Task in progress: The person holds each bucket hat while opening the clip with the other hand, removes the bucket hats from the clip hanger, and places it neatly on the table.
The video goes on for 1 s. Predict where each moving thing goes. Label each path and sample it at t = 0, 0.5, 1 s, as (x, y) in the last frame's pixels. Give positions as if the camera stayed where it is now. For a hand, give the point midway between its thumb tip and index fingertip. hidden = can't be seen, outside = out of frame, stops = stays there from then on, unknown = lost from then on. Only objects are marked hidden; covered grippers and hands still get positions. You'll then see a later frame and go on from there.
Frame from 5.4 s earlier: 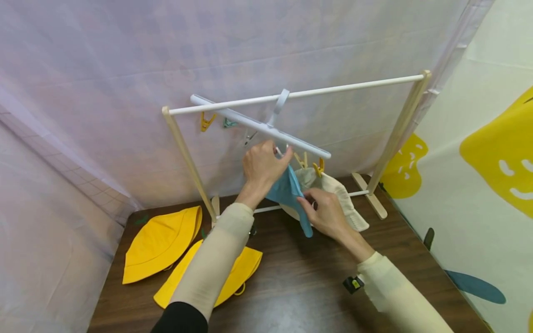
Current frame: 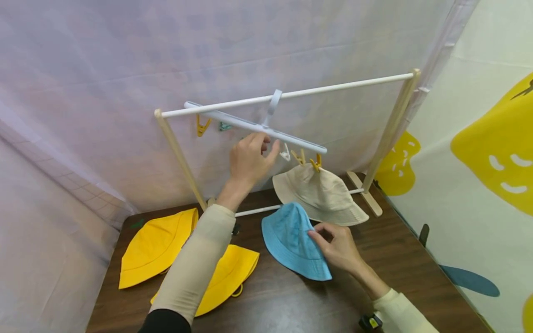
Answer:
left hand: (281, 144) (271, 132) (268, 129)

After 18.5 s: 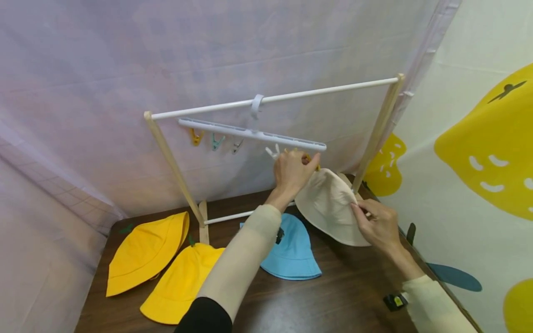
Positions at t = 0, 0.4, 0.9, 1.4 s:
beige bucket hat: (329, 207) (333, 208) (340, 212) (349, 218)
right hand: (357, 206) (362, 207) (370, 210) (378, 212)

